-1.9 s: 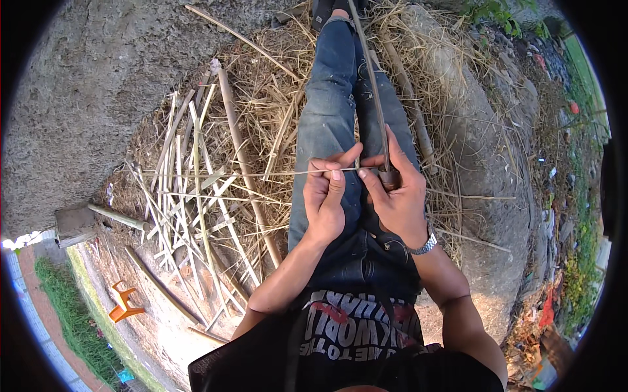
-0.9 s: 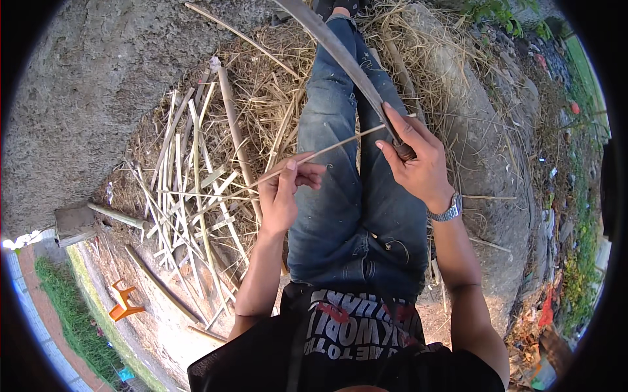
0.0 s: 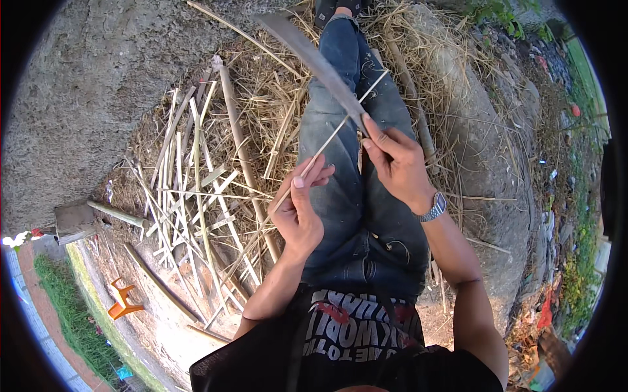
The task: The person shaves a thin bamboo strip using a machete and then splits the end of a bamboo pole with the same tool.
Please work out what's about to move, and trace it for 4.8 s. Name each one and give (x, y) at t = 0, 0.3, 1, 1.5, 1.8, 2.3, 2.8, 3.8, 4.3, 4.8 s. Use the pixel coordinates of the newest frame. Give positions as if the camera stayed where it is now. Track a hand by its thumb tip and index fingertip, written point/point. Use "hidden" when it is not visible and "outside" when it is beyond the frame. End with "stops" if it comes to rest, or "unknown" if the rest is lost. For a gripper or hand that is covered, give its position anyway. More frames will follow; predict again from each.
machete with brown wooden handle: (334, 83) (277, 139) (355, 64) (422, 65) (274, 144) (296, 113) (442, 68) (300, 102) (294, 113) (379, 48)
thin shaved bamboo strip: (306, 171) (305, 169) (305, 186) (277, 184) (291, 162) (300, 156) (282, 185) (283, 140) (307, 166) (294, 194)
left hand: (299, 173)/(312, 153) (296, 174)/(309, 153) (293, 191)/(304, 167) (258, 202)/(271, 177) (270, 178)/(291, 162) (273, 175)/(296, 160) (263, 188)/(284, 178) (276, 143)/(286, 135) (298, 180)/(309, 170) (291, 199)/(301, 189)
right hand: (362, 149)/(359, 120) (342, 182)/(333, 156) (374, 133)/(376, 105) (414, 108)/(420, 90) (339, 188)/(330, 162) (350, 170)/(346, 141) (428, 100)/(440, 79) (354, 174)/(347, 142) (358, 167)/(345, 142) (403, 107)/(400, 81)

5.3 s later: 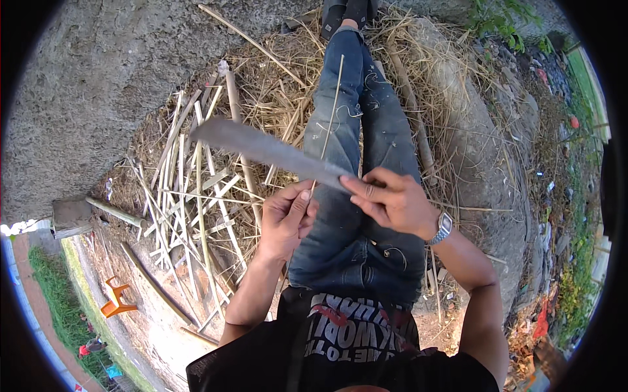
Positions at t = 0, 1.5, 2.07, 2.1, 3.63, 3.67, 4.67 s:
machete with brown wooden handle: (289, 159) (372, 96) (362, 137) (363, 137) (369, 139) stops
thin shaved bamboo strip: (314, 184) (283, 148) (259, 167) (262, 165) (351, 90) (385, 61) hidden
left hand: (307, 192)/(316, 176) (279, 148)/(281, 140) (163, 167)/(158, 162) (167, 166)/(163, 160) (238, 150)/(222, 146) (239, 150)/(222, 145) (285, 220)/(275, 208)
right hand: (362, 198)/(347, 177) (379, 170)/(391, 119) (404, 151)/(409, 118) (399, 155)/(403, 121) (452, 137)/(457, 136) (459, 138)/(462, 136) (472, 201)/(466, 201)

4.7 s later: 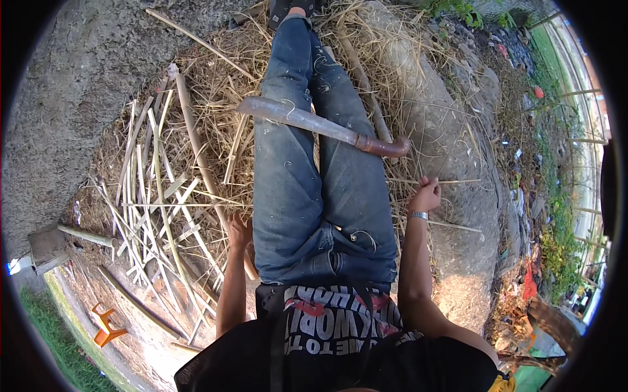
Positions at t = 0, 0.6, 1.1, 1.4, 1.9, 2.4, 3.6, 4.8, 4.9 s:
left hand: (249, 218)/(238, 207) (238, 212)/(226, 204) (243, 209)/(234, 204) (227, 209)/(215, 206) (201, 199)/(196, 198) (209, 200)/(195, 206) (158, 197)/(160, 196) (220, 224)/(213, 226) (218, 225)/(205, 227)
right hand: (437, 174)/(431, 175) (418, 138)/(415, 136) (433, 132)/(429, 125) (444, 97)/(438, 91) (378, 95)/(372, 91) (367, 104)/(363, 102) stops

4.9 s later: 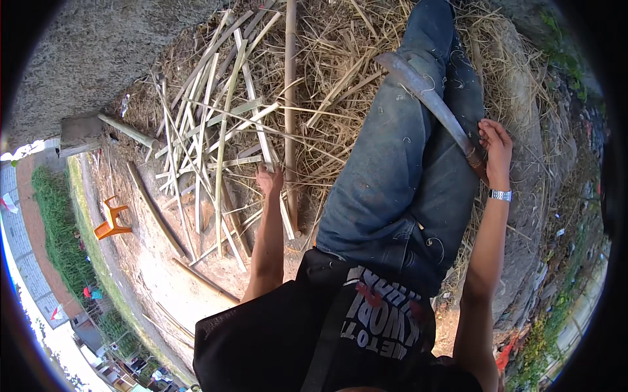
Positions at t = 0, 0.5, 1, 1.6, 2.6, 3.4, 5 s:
long narrow grey-green bamboo strip: hidden hidden hidden hidden hidden (207, 154) (226, 89)
short flat tan bamboo slat: (335, 92) (335, 92) (338, 92) (341, 109) stops
left hand: (278, 163)/(263, 159) (300, 149)/(292, 144) (313, 123)/(307, 123) (288, 142)/(283, 136) (310, 154)/(299, 144) (239, 154)/(230, 153) unknown

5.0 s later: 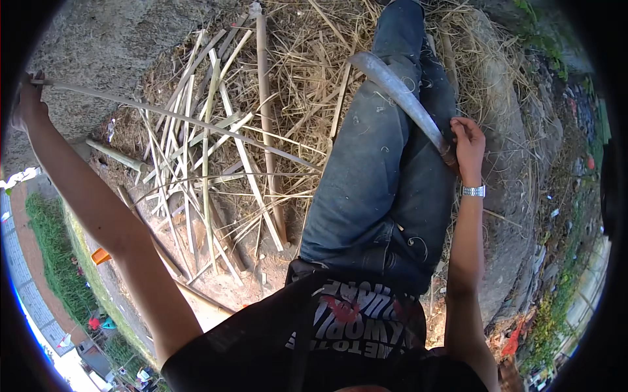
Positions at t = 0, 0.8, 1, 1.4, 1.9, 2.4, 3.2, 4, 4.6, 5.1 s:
machete with brown wooden handle: (410, 105) (374, 116) (376, 124) (353, 128) (353, 128) (359, 124) (377, 104) (508, 238) hidden (490, 172)
right hand: (441, 113)/(439, 110) (418, 158)/(434, 139) (443, 163)/(457, 148) (474, 117)/(471, 118) (463, 116)/(459, 114) (440, 168)/(451, 146) (436, 181)/(441, 173) (497, 308)/(503, 303) (566, 322)/(568, 311) (482, 223)/(485, 225)

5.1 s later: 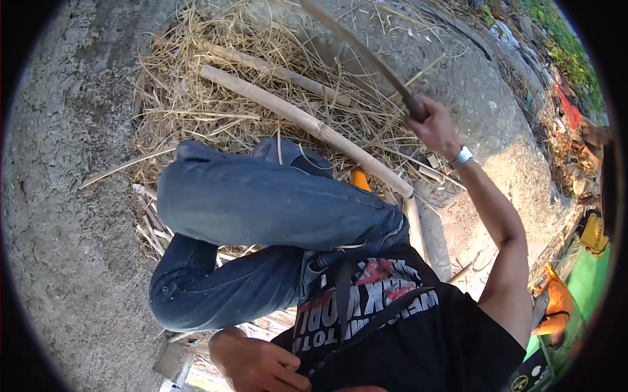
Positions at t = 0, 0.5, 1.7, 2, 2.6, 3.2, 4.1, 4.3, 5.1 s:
machete with brown wooden handle: (373, 61) (366, 139) (366, 46) hidden hidden hidden (87, 15) (105, 2) outside
sturdy yellowish bamboo strip: hidden hidden (390, 66) hidden hidden (84, 129) (115, 145) (124, 139) (115, 128)
left hand: outside outside outside/(281, 385) (224, 372)/(188, 349) (81, 182)/(65, 164) (128, 176)/(136, 161) (115, 174)/(125, 161) (117, 178)/(128, 166) (136, 177)/(140, 175)
right hand: (408, 117)/(415, 113) (403, 158)/(404, 152) (459, 83)/(457, 76) unknown

